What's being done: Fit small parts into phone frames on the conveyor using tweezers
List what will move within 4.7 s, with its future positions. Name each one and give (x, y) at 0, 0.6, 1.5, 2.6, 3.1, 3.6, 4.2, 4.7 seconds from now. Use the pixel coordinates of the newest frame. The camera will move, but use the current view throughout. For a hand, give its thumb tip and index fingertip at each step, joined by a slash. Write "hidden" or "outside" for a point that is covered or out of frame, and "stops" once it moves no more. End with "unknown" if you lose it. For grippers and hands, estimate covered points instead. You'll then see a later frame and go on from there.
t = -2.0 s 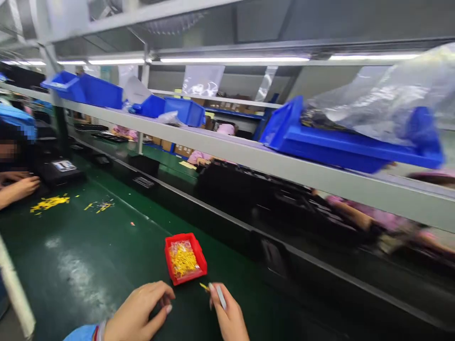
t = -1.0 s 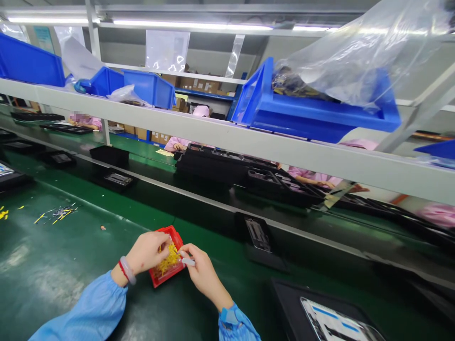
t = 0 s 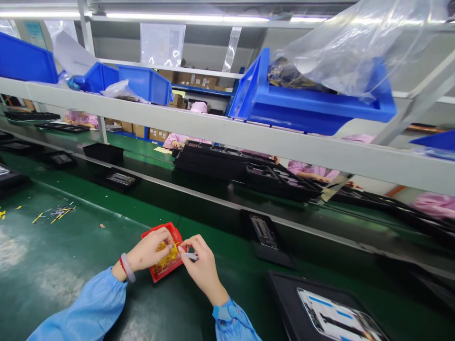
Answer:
silver tweezers: (191, 256) (185, 260) (195, 263) hidden (213, 333) outside (241, 335) (243, 335)
black tray: (119, 180) (119, 180) (119, 180) hidden hidden outside outside outside
phone frame with blue strips: (121, 178) (121, 178) (121, 178) hidden hidden outside outside outside
small thin cable part: (175, 245) (176, 248) (146, 216) hidden hidden hidden outside outside
left hand: (167, 247)/(170, 250) (169, 249)/(174, 254) (142, 218)/(143, 221) unknown
right hand: (182, 247)/(179, 248) (183, 250)/(177, 251) (190, 257)/(184, 261) unknown

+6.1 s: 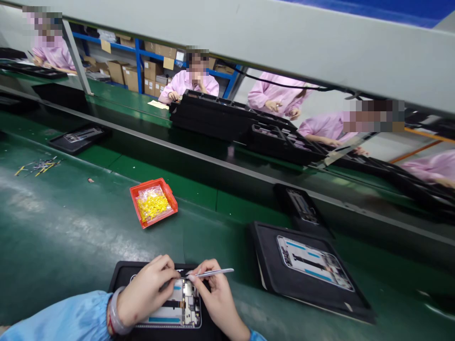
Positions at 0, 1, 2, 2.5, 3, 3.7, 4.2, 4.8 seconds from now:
silver tweezers: (211, 273) (216, 276) (213, 268) (204, 274) (201, 276) (200, 276) (201, 279) (199, 275)
left hand: (170, 278)/(180, 282) (175, 287)/(180, 288) (168, 277)/(173, 280) (167, 275)/(170, 284) (168, 272)/(170, 281) (167, 272)/(168, 283) (170, 272)/(168, 283) (165, 274)/(168, 284)
right hand: (192, 275)/(195, 278) (199, 271)/(201, 276) (195, 267)/(199, 267) (186, 272)/(188, 276) (183, 273)/(185, 278) (182, 274)/(183, 277) (179, 275)/(177, 281) (178, 273)/(175, 278)

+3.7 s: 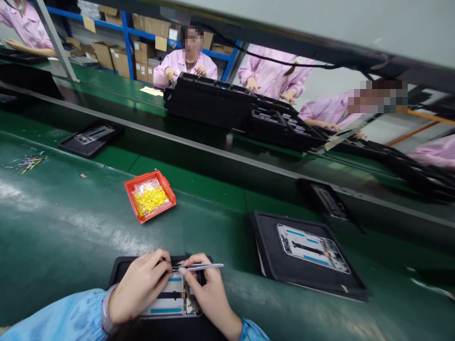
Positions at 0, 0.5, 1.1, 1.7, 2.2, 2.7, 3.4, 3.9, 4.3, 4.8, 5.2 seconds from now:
silver tweezers: (201, 267) (202, 271) (199, 267) (203, 266) (202, 272) (209, 269) (204, 269) (205, 270) (207, 269) (205, 280) (201, 278)
left hand: (168, 266)/(169, 275) (170, 266)/(169, 275) (165, 268)/(169, 277) (160, 280)/(171, 277) (163, 279)/(170, 276) (162, 277)/(171, 275) stops
right hand: (183, 266)/(184, 269) (179, 269)/(178, 274) (178, 266)/(176, 271) (181, 267)/(180, 269) (181, 271)/(179, 273) (186, 265)/(187, 268) (183, 270)/(184, 273) (184, 269)/(185, 275) (188, 267)/(189, 273) (187, 273)/(185, 281) (188, 272)/(182, 269)

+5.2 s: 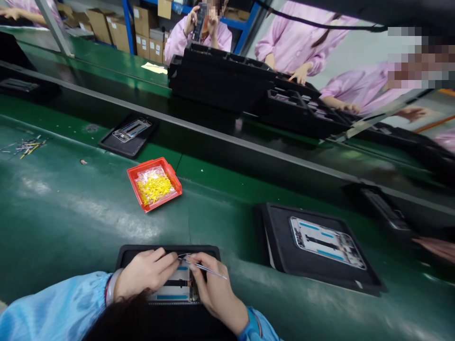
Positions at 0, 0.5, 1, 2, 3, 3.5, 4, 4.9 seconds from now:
silver tweezers: (208, 269) (209, 274) (205, 269) (210, 260) (210, 266) (211, 269) (209, 269) (203, 265)
right hand: (194, 262)/(188, 259) (195, 266)/(190, 268) (193, 265)/(187, 267) (195, 258)/(193, 259) (190, 265)/(190, 269) (188, 267)/(189, 274) stops

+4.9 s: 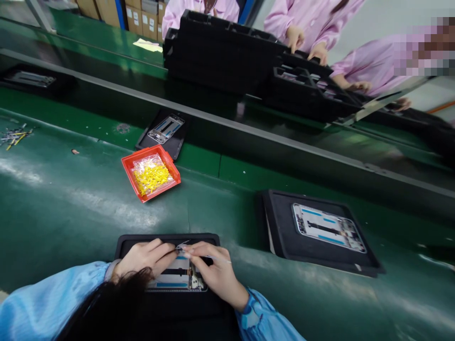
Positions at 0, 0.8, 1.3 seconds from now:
silver tweezers: (203, 253) (216, 256) (209, 259)
right hand: (188, 253)/(186, 260) (195, 251)/(195, 255) (191, 255)/(189, 257)

